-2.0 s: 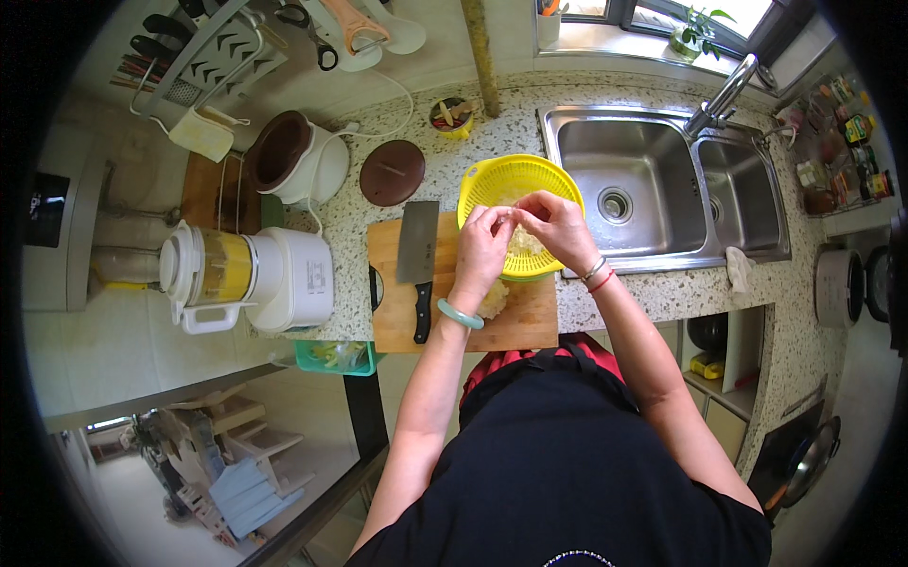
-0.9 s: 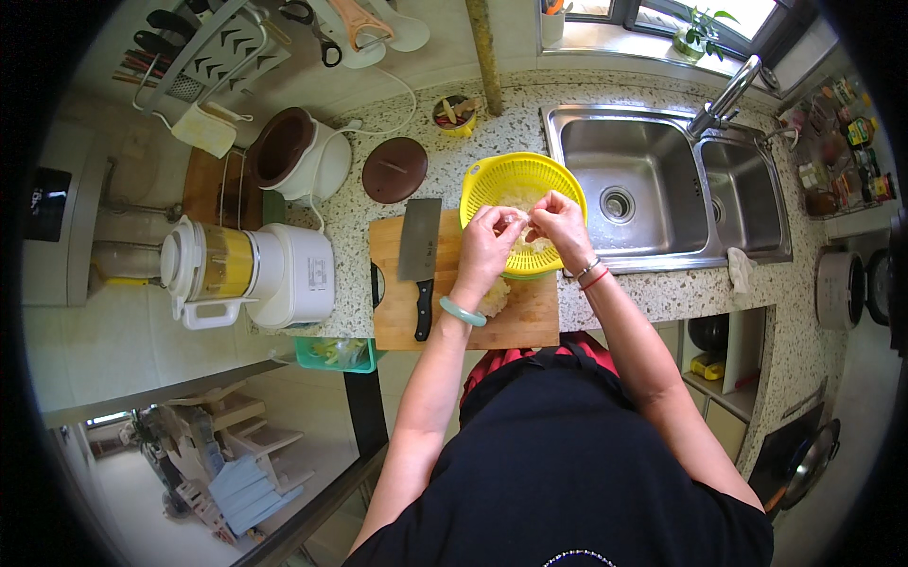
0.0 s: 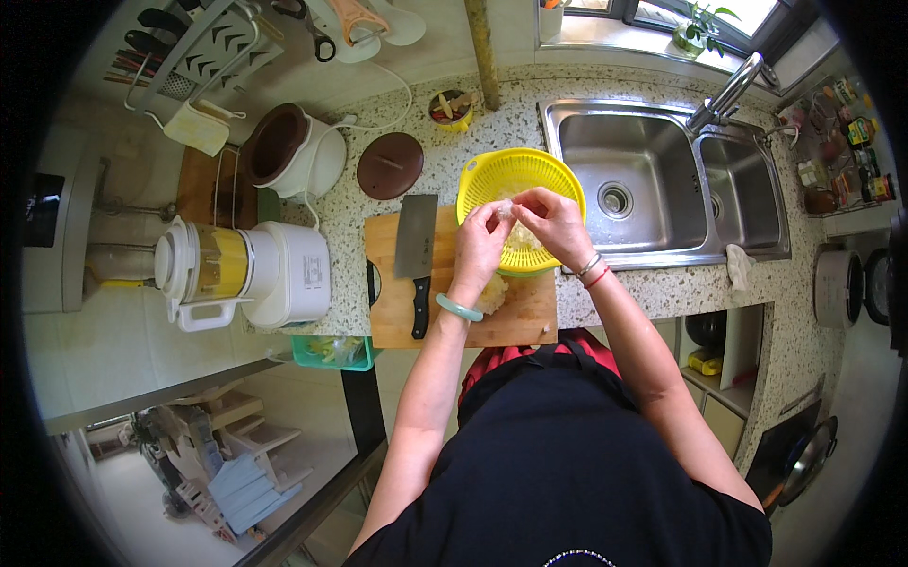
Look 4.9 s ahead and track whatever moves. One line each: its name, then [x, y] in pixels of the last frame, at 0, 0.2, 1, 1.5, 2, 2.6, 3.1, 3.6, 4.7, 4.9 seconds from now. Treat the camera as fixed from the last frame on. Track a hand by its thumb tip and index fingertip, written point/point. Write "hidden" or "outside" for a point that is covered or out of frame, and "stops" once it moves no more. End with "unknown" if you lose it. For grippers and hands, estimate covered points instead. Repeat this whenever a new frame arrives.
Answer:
small piece of white fungus: [506, 208] [509, 209] [499, 225] [504, 261] [503, 270] [502, 281] [376, 338] [331, 352] hidden hidden
large clump of white fungus: [491, 292] [491, 292] [491, 292] [491, 292] [491, 292] [491, 292] [491, 292] [491, 292] [483, 288] [464, 291]
left hand: [512, 216]/[507, 210] [507, 216]/[508, 208] [503, 229]/[507, 218] [521, 261]/[516, 250] [529, 296]/[527, 298] [482, 266]/[509, 263] [363, 335]/[367, 321] [325, 354]/[331, 347] [489, 302]/[492, 280] [469, 301]/[464, 283]
right hand: [515, 209]/[519, 203] [511, 213]/[520, 208] [527, 210]/[526, 202] [536, 227]/[532, 220] [545, 329]/[547, 319] [546, 248]/[543, 237] [380, 334]/[370, 323] [307, 339]/[324, 345] [535, 224]/[509, 222] [558, 224]/[531, 223]

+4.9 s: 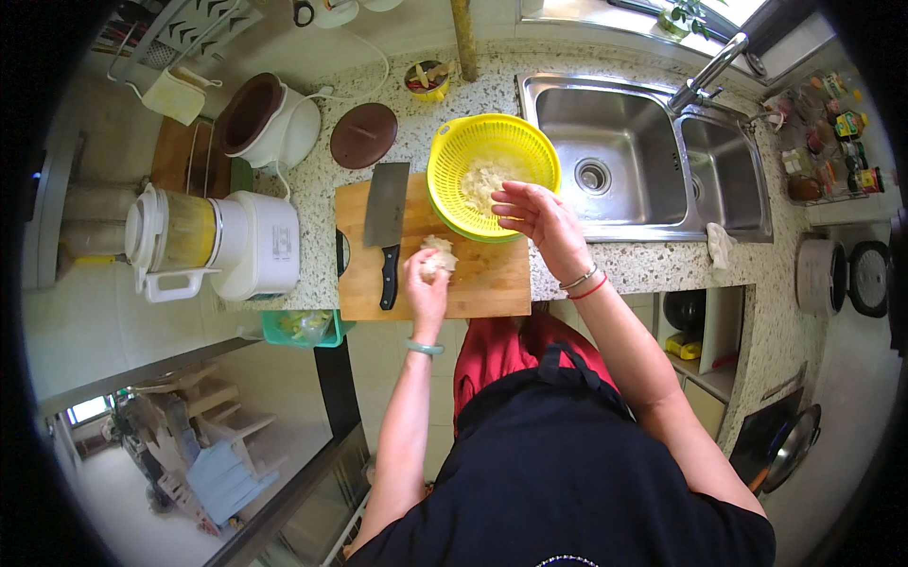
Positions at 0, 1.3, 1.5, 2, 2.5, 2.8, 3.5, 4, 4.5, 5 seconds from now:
large clump of white fungus: [436, 259] [645, 125] [652, 122] [651, 125] [653, 117] [640, 117] [639, 123] [639, 136] [648, 131] [629, 139]
left hand: [440, 270]/[435, 251] [644, 119]/[644, 115] [651, 114]/[649, 109] [651, 116]/[649, 114] [654, 109]/[649, 102] [640, 112]/[636, 111] [630, 116]/[630, 114] [634, 118]/[631, 121] [644, 120]/[641, 120] [634, 132]/[620, 124]
right hand: [533, 186]/[506, 185] [734, 123]/[713, 110] [728, 103]/[709, 91] [706, 113]/[694, 109] [700, 97]/[692, 92] [649, 111]/[643, 103] [643, 123]/[638, 117] [644, 134]/[639, 128] [674, 118]/[664, 110] [722, 88]/[719, 86]

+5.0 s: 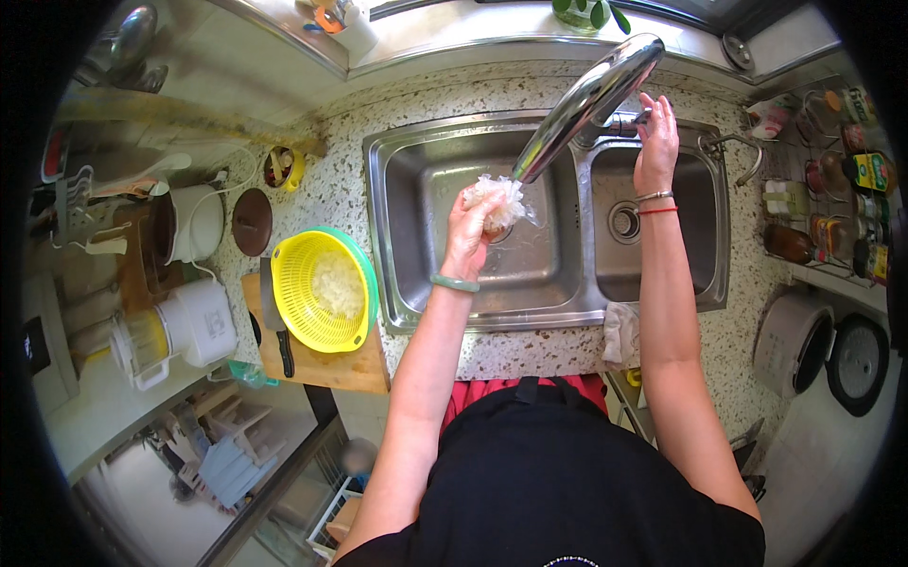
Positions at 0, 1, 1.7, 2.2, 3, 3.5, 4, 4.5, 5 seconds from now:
large clump of white fungus: [497, 203] [462, 200] [484, 226] [487, 217] [314, 295] [296, 306] [296, 302] [297, 295] [299, 294]
left hand: [498, 197]/[488, 181] [479, 199]/[463, 186] [498, 220]/[488, 207] [503, 228]/[492, 210] [306, 301]/[308, 277] [299, 304]/[302, 285] [306, 300]/[302, 281] [312, 294]/[303, 276] [313, 294]/[304, 279]
right hand: [656, 105]/[659, 97] [523, 196]/[519, 185] [522, 214]/[517, 207] [503, 215]/[495, 199] [334, 288]/[335, 271] [312, 303]/[315, 291] [314, 303]/[319, 299] stops

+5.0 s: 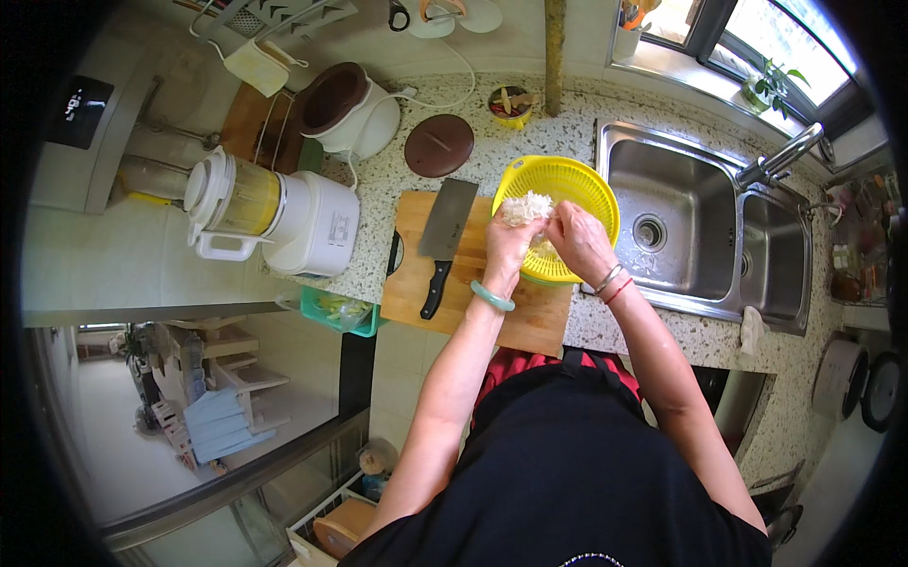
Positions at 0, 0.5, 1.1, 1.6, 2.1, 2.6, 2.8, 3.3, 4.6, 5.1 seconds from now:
right hand: [552, 222]/[562, 222] [569, 214]/[570, 217] [560, 218]/[568, 217] [568, 213]/[571, 206] [559, 218]/[571, 218] [564, 216]/[571, 214] [560, 216]/[568, 213] [572, 211]/[578, 208] [557, 213]/[563, 211] [568, 209]/[573, 207]

